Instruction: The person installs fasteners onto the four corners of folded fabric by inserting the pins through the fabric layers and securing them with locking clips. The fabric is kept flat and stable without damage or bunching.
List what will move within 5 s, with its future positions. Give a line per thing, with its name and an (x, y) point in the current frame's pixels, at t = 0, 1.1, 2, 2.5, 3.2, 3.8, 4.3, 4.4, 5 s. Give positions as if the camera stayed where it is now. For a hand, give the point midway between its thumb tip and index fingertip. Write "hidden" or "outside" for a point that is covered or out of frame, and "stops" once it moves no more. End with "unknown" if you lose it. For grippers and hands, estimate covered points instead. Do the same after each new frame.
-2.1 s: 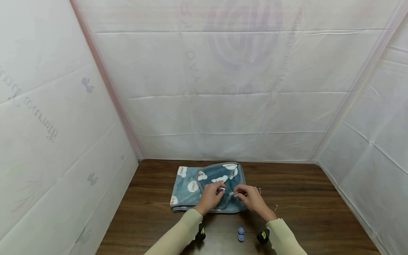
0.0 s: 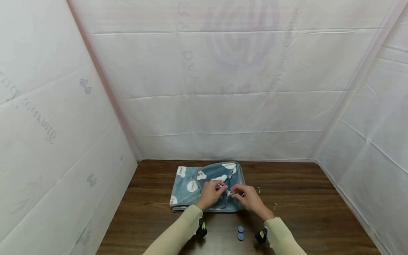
left hand: (222, 189) (222, 190) (224, 191) (227, 201) (215, 187) (201, 184) (198, 185) stops
right hand: (226, 195) (226, 196) (228, 195) (229, 194) (245, 195) (263, 202) (269, 206) (270, 207) (270, 209)

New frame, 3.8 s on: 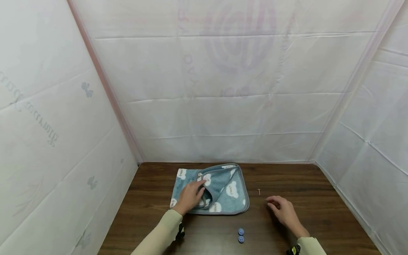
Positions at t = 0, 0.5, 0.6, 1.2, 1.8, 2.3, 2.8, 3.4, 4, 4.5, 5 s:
left hand: (201, 186) (198, 187) (198, 188) (199, 189) (199, 186) (196, 178) (198, 180) (209, 181) (230, 204) (233, 212) (233, 213)
right hand: (263, 203) (269, 208) (270, 209) (271, 211) (270, 211) (271, 211) (271, 210) (272, 211) stops

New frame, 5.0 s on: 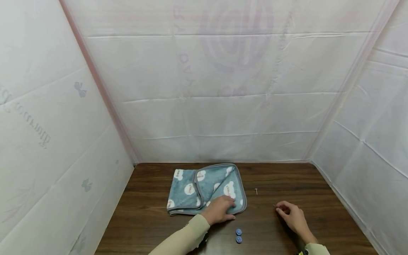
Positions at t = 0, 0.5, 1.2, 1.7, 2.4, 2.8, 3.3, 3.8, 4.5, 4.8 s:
small fastener pin: hidden hidden (262, 193) (250, 190) (237, 187) hidden hidden hidden hidden hidden
left hand: (230, 213) (230, 208) (226, 198) (223, 194) (220, 190) (219, 190) (220, 192) stops
right hand: (272, 210) (271, 210) (260, 196) (248, 193) (231, 188) (227, 188) (225, 190) (225, 191) stops

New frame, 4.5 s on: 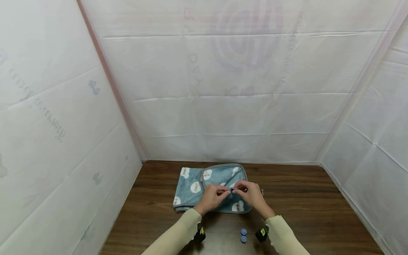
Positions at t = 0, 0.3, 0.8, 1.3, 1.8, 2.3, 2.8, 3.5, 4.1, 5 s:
round blue locking clip: (244, 232) (244, 232) (244, 232) (244, 231) hidden hidden hidden (221, 192) (220, 185) (222, 185)
left hand: (226, 193) (226, 193) (230, 209) (244, 231) (244, 236) (236, 235) (235, 232) (221, 194) (221, 187) (221, 187)

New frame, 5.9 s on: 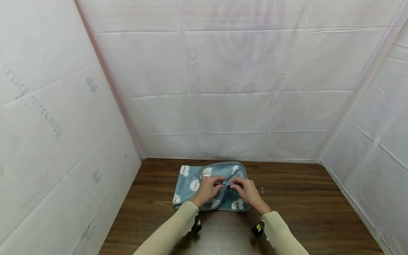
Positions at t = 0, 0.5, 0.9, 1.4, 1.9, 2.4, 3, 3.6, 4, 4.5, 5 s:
left hand: (220, 183) (222, 185) (222, 184) (223, 192) (214, 180) (201, 177) (201, 184) (201, 184) (200, 184) (213, 182) (232, 206)
right hand: (225, 186) (224, 186) (224, 186) (226, 186) (232, 185) (244, 191) (251, 189) (254, 189) (257, 191) (262, 192) (261, 196)

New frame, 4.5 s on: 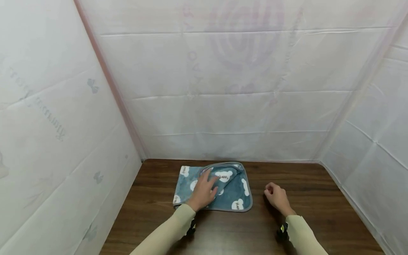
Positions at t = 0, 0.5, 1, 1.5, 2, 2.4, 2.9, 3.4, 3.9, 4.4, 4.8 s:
small fastener pin: hidden (265, 196) (263, 198) (262, 198) (259, 196) (250, 195) hidden hidden hidden hidden hidden
left hand: (213, 183) (233, 206) (235, 213) (234, 209) (233, 201) (229, 196) (229, 196) (229, 196) (229, 197) (228, 199) (229, 220)
right hand: (262, 192) (261, 196) (260, 199) (259, 199) (255, 199) (246, 194) (239, 193) stops

